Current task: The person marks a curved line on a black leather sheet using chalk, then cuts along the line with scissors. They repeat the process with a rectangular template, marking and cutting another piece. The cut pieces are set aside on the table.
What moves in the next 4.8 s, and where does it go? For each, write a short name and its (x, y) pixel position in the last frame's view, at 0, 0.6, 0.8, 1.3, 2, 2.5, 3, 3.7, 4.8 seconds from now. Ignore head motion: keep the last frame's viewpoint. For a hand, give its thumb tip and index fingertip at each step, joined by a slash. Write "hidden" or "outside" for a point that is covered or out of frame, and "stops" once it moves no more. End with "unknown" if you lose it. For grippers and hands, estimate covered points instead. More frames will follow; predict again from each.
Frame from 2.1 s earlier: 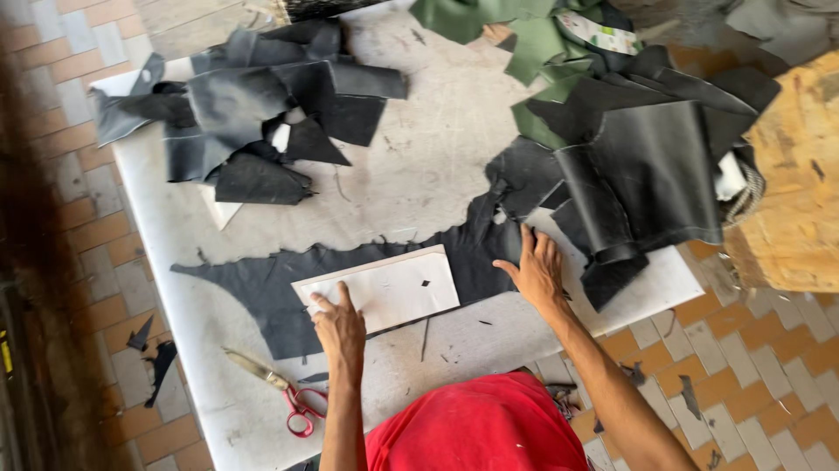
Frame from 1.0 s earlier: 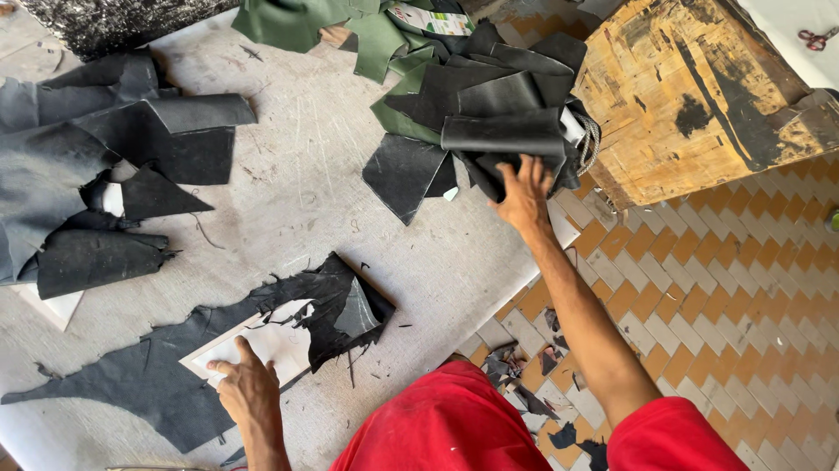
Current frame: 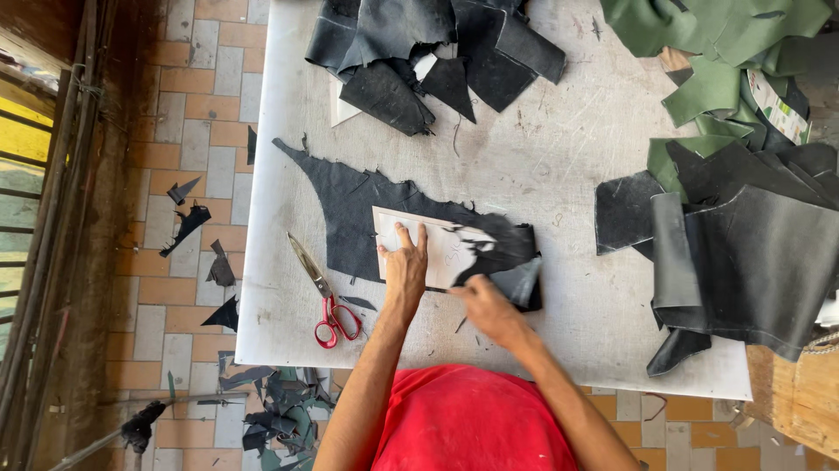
white card template: (430, 249) (451, 258) (453, 259) (453, 259) (453, 256) (455, 256) (463, 263) (457, 251) (439, 230)
white tailor's chalk: (454, 290) (550, 265) (545, 250) (531, 249) (514, 246) (437, 218) (398, 212) (446, 215) hidden
left hand: (412, 265)/(417, 221) (419, 268)/(447, 232) (451, 281)/(447, 234) (452, 283)/(447, 234) (454, 278)/(451, 232) (458, 279)/(455, 229) (458, 277)/(454, 228) (457, 273)/(456, 230) (461, 262)/(446, 237)
right hand: (463, 302)/(460, 295) (549, 263)/(555, 256) (542, 250)/(550, 246) (526, 253)/(533, 247) (515, 254)/(513, 240) (439, 222)/(434, 212) (402, 214)/(395, 204) (449, 220)/(444, 209) (391, 261)/(380, 263)

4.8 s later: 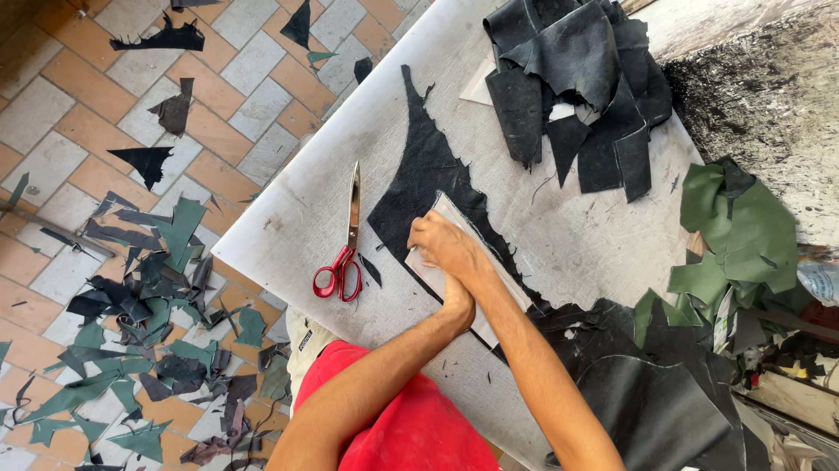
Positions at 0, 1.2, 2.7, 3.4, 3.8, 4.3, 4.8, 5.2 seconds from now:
white card template: (461, 246) (438, 237) (476, 283) (487, 295) (485, 291) (517, 307) (709, 221) (709, 221)
white tailor's chalk: hidden (433, 224) (456, 312) (453, 316) (511, 391) (503, 414) (546, 396) (546, 396)
left hand: (462, 286)/(462, 256) (446, 275)/(439, 246) (445, 246)/(482, 256) (414, 257)/(474, 258) (407, 264)/(466, 254) (427, 286)/(463, 270) (469, 221)/(499, 188) (286, 256)/(291, 232)
right hand: (420, 250)/(409, 246) (432, 226)/(430, 213) (447, 316)/(450, 304) (436, 312)/(437, 305) (490, 390)/(494, 381) (483, 409)/(487, 401) (456, 360)/(467, 347) (295, 277)/(307, 259)

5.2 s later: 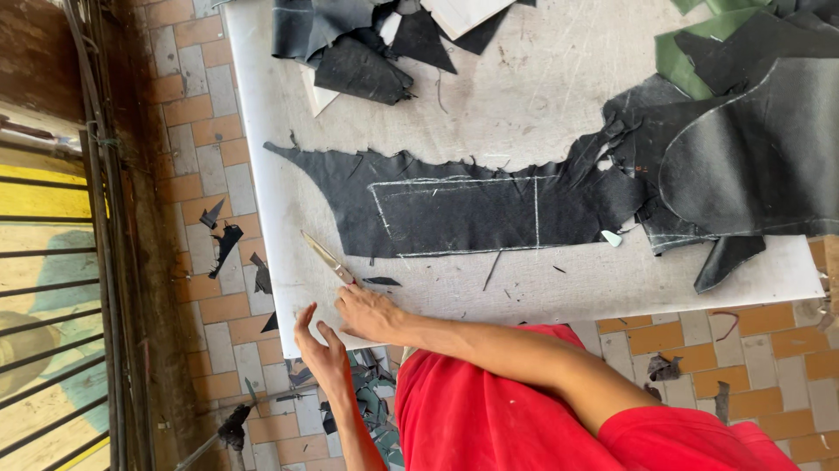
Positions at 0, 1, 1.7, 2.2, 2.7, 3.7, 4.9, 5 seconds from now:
red-handled scissors: (343, 275) (540, 311) (552, 280) (550, 265) (547, 237) (595, 289) (604, 319) (601, 327)
long ragged black leather sheet: (433, 209) (433, 209) (433, 209) (433, 209) (433, 209) (420, 208) (513, 106) (526, 93)
left hand: (321, 323)/(310, 306) (463, 265)/(473, 245) (525, 251)/(531, 237) (523, 254)/(531, 239) (521, 252)/(531, 239) (513, 268)/(514, 257) unknown
right hand: (352, 326)/(349, 308) (550, 345)/(569, 349) (546, 301)/(546, 325) (540, 278)/(547, 303) (540, 246)/(545, 275) (617, 312)/(641, 316) (594, 354)/(596, 369) (591, 362)/(594, 380)

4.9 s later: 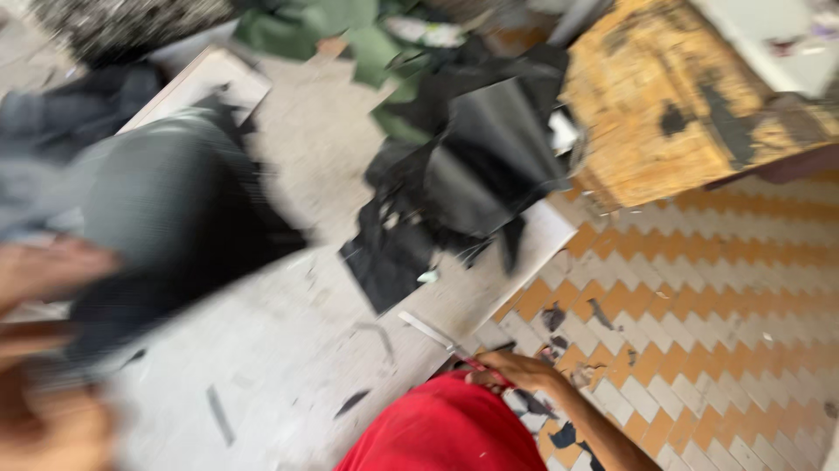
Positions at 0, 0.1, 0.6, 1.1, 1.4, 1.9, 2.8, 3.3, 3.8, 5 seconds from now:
red-handled scissors: (454, 348) (458, 356) (445, 388) (413, 383) (410, 367) (412, 364) (398, 345) (392, 333) (376, 311) (336, 246)
long ragged black leather sheet: (250, 246) (251, 233) (289, 259) (282, 259) stops
right hand: (471, 374)/(483, 381) (472, 384)/(486, 392) (463, 410)/(480, 423) (418, 407)/(435, 422) (417, 395)/(430, 413) (414, 387)/(430, 403) (399, 370)/(420, 390) (388, 352)/(411, 373) (369, 317)/(389, 343) (324, 252)/(349, 275)

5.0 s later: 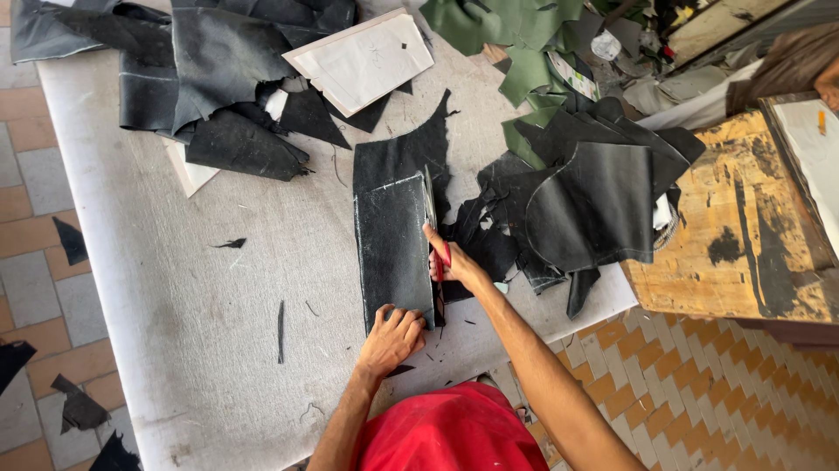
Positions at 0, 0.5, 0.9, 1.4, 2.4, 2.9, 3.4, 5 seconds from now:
red-handled scissors: (434, 226) (463, 196) (444, 171) (426, 178) (395, 189) (457, 279) (403, 393) (397, 391)
left hand: (421, 333)/(419, 320) (416, 340)/(408, 326) (407, 349)/(400, 341) (407, 354)/(403, 348) (411, 343)/(407, 335) (413, 347)/(413, 331) (366, 355)/(359, 334) (384, 343)/(374, 339)
right hand: (424, 226)/(430, 257) (465, 214)/(485, 216) (473, 186)/(482, 170) (457, 185)/(468, 164) (422, 200)/(439, 181) (479, 300)/(483, 322) (415, 423)/(421, 447) (391, 417)/(413, 441)

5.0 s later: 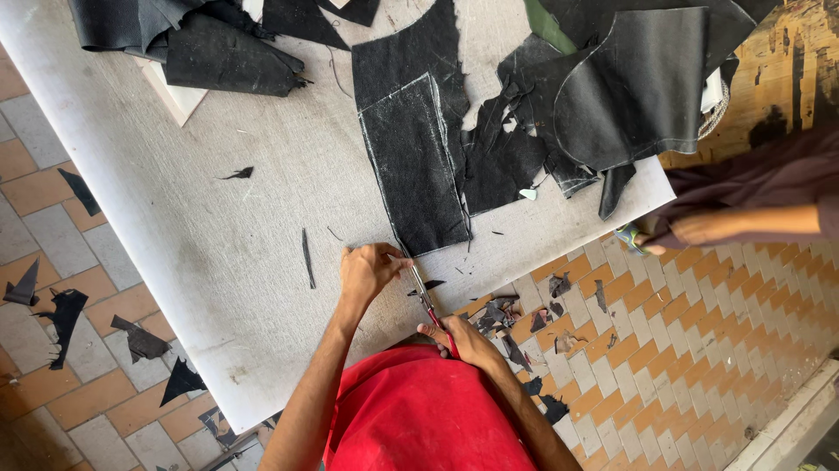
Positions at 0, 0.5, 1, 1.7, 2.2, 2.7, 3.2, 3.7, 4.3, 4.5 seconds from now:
red-handled scissors: (426, 304) (424, 296) (423, 289) (414, 272) (402, 238) (393, 216) (382, 188) (382, 176) (494, 184) (500, 209)
thin black leather strip: hidden hidden hidden hidden hidden hidden hidden (361, 181) (221, 252) (221, 252)

